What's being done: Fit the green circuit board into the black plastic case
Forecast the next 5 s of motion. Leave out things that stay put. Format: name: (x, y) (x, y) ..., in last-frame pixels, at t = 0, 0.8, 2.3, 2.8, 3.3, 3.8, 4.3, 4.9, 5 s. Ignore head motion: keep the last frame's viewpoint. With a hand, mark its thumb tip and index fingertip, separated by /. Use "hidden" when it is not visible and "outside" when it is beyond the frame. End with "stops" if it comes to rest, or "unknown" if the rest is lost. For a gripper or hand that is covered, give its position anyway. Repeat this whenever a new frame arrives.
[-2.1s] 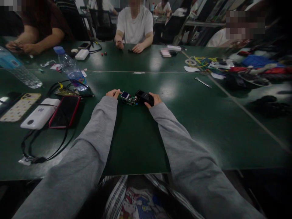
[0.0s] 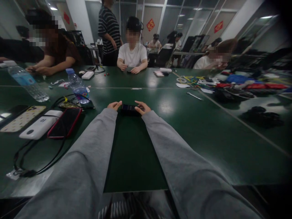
black plastic case: (131, 110) (130, 110) (130, 108) (130, 109) (131, 109) (141, 97) (143, 103) stops
left hand: (123, 101)/(122, 105) (123, 114)/(125, 104) (122, 102)/(122, 105) (119, 107)/(117, 108) (119, 108)/(117, 111) stops
right hand: (135, 107)/(135, 102) (134, 117)/(134, 104) (136, 114)/(136, 105) (134, 113)/(134, 104) (134, 115)/(134, 104) (143, 104)/(147, 95) (144, 108)/(149, 98) (144, 108)/(146, 99) (144, 108)/(145, 100)

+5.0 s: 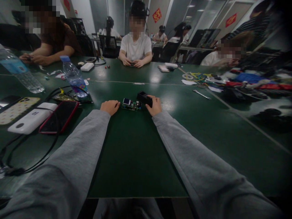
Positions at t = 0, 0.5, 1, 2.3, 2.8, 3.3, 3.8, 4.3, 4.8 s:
black plastic case: (145, 99) (141, 92) (132, 103) (132, 105) (135, 107) (133, 115) (134, 113) (146, 107) (145, 107)
left hand: (120, 103)/(118, 107) (120, 103)/(118, 106) (119, 103)/(117, 106) (119, 103)/(117, 106) (118, 106)/(116, 109) (116, 111)/(114, 115) stops
right hand: (147, 105)/(147, 96) (145, 102)/(146, 91) (138, 108)/(137, 98) (136, 111)/(134, 102) (139, 113)/(137, 104) (137, 122)/(136, 111) (139, 119)/(138, 109) (150, 113)/(151, 104) (148, 115)/(151, 104)

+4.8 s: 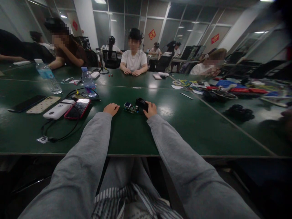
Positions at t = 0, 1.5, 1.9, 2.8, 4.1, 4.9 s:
black plastic case: (142, 104) (143, 105) (144, 99) (131, 109) stops
right hand: (144, 111)/(146, 102) (145, 109)/(146, 102) (146, 104)/(148, 98) (135, 114)/(134, 106) (138, 107)/(137, 108) (135, 114)/(134, 104)

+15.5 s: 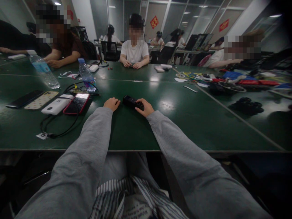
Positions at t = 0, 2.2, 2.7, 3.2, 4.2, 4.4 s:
black plastic case: (133, 103) (133, 103) (133, 103) (133, 103) (136, 97) (136, 97)
right hand: (136, 109)/(136, 103) (136, 109)/(136, 103) (136, 109)/(136, 103) (135, 109)/(135, 103) (139, 101)/(138, 94) (139, 102)/(138, 95)

